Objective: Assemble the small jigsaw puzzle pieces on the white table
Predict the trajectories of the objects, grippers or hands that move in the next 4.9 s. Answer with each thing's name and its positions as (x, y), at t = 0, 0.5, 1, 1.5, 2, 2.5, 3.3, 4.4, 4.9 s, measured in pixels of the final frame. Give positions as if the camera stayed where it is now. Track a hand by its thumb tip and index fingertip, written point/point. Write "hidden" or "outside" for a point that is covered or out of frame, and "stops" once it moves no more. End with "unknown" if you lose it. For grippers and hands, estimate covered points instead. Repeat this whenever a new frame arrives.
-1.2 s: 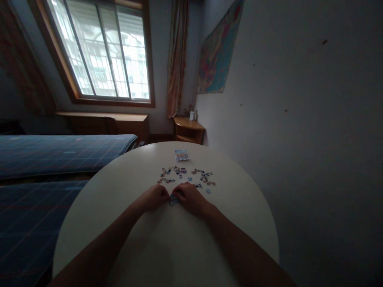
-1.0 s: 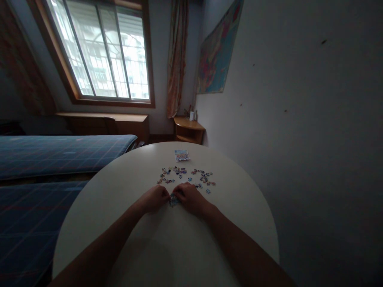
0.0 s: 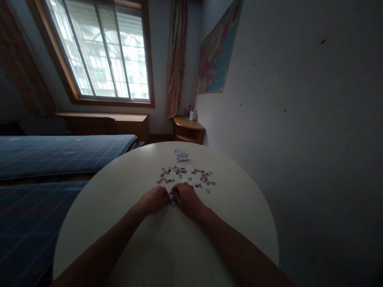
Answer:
small greenish jigsaw piece: hidden hidden hidden hidden hidden hidden (167, 192) (170, 197) (171, 203)
left hand: (168, 200)/(168, 202) (168, 200)/(168, 201) (166, 197)/(167, 196) (168, 200)/(168, 202) (168, 201)/(169, 201) (171, 200)/(172, 201) (163, 193)/(162, 193) (168, 197)/(170, 198) (167, 194)/(169, 194)
right hand: (174, 192)/(172, 193) (174, 192)/(172, 192) (174, 193)/(172, 193) (175, 192)/(172, 193) (175, 190)/(173, 191) (176, 190)/(173, 190) (180, 191)/(177, 190) (179, 206)/(175, 196) (176, 204)/(174, 195)

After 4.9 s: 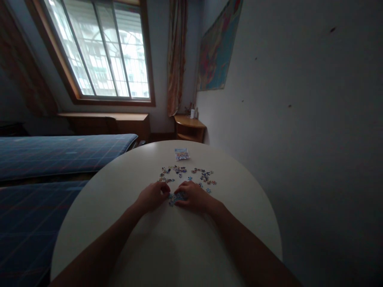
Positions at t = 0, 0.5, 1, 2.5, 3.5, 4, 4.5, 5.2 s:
small greenish jigsaw piece: (171, 203) (171, 203) (171, 199) (174, 196) stops
left hand: (167, 193)/(169, 193) (170, 196)/(171, 195) (170, 192)/(173, 192) (163, 193)/(164, 192) (176, 192)/(176, 190) (170, 195)/(173, 196) (172, 184)/(174, 184) (174, 188)/(175, 189)
right hand: (176, 204)/(174, 195) (176, 205)/(174, 194) (176, 201)/(175, 191) (179, 198)/(175, 190) (177, 195)/(177, 190) (177, 198)/(176, 195) (180, 197)/(177, 194) (180, 196)/(177, 193)

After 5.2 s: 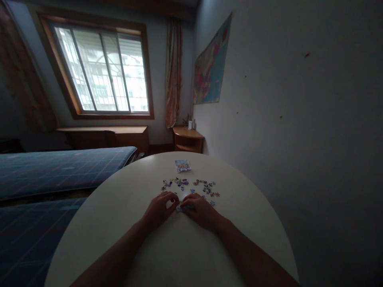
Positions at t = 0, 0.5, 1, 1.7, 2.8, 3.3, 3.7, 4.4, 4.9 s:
left hand: (176, 202)/(177, 204) (175, 207)/(177, 209) (176, 215)/(178, 218) (176, 216)/(177, 220) (176, 214)/(177, 217) (177, 216)/(178, 215) (169, 205)/(172, 195) (158, 197)/(160, 196) (168, 198)/(170, 195)
right hand: (183, 211)/(179, 208) (184, 212)/(180, 208) (185, 211)/(179, 210) (183, 211)/(179, 211) (184, 212)/(178, 209) (182, 216)/(179, 210) (182, 220)/(179, 214) stops

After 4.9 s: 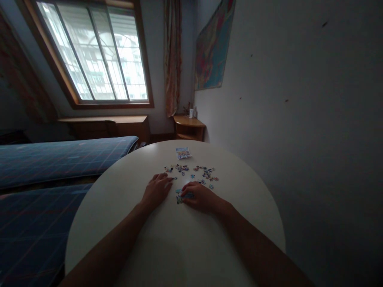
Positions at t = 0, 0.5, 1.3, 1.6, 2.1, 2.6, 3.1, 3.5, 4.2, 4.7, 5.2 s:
small dark jigsaw piece: (175, 179) (172, 186) (173, 186) (172, 188) (173, 184) (181, 184) (186, 181) (189, 182) stops
left hand: (170, 182)/(172, 179) (168, 184)/(169, 182) (167, 186)/(166, 184) (168, 186)/(167, 185) (169, 184)/(171, 183) (178, 186)/(180, 186) (177, 185)/(179, 183) (177, 185)/(180, 186) (178, 186)/(179, 188) (181, 188)/(183, 188) (180, 198)/(185, 195)
right hand: (184, 201)/(181, 198) (184, 201)/(181, 198) (184, 202)/(181, 198) (184, 201)/(180, 198) (185, 199)/(179, 190) (184, 185)/(181, 183) (188, 183)/(185, 179) (191, 182)/(188, 179) (188, 182)/(186, 179) (193, 184)/(190, 184) (189, 210)/(188, 209)

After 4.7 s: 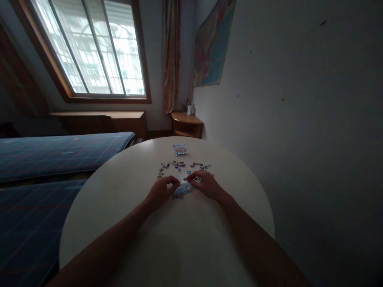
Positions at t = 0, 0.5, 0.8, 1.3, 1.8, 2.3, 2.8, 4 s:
left hand: (177, 184)/(178, 185) (176, 194)/(181, 191) (172, 192)/(178, 189) (171, 192)/(177, 189) (172, 190)/(176, 184) (162, 182)/(164, 178) (163, 183)/(165, 175) (170, 174)/(174, 169)
right hand: (189, 180)/(186, 180) (184, 206)/(184, 204) (187, 205)/(186, 203) (203, 182)/(199, 182) (191, 183)/(188, 175) (193, 181)/(192, 174) (193, 181)/(192, 174) (194, 171)/(193, 170)

